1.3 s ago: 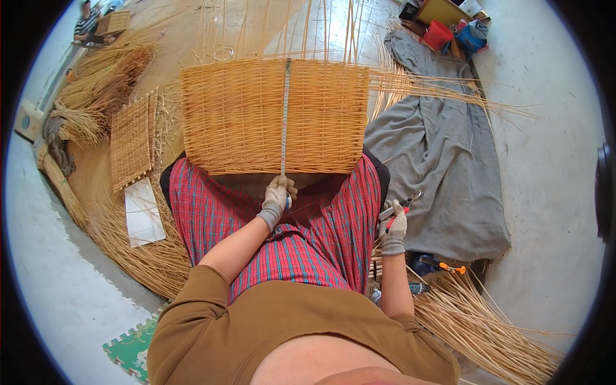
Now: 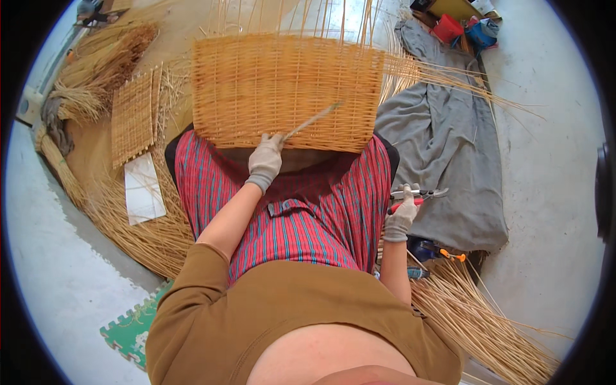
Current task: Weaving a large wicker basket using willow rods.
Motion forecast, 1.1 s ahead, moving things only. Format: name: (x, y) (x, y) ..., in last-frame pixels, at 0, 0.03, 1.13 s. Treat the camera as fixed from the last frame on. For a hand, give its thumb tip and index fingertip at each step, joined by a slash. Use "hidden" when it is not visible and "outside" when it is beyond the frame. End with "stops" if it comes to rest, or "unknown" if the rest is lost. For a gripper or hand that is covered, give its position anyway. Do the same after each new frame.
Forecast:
large wicker basket: (286, 93) (286, 93) (283, 122)
red-handled pruning shears: (417, 196) (417, 194) (329, 106)
left hand: (281, 145)/(280, 141) (281, 146)/(279, 142) (268, 115)/(268, 96)
right hand: (409, 184)/(410, 183) (408, 182)/(411, 180) (312, 115)/(314, 112)

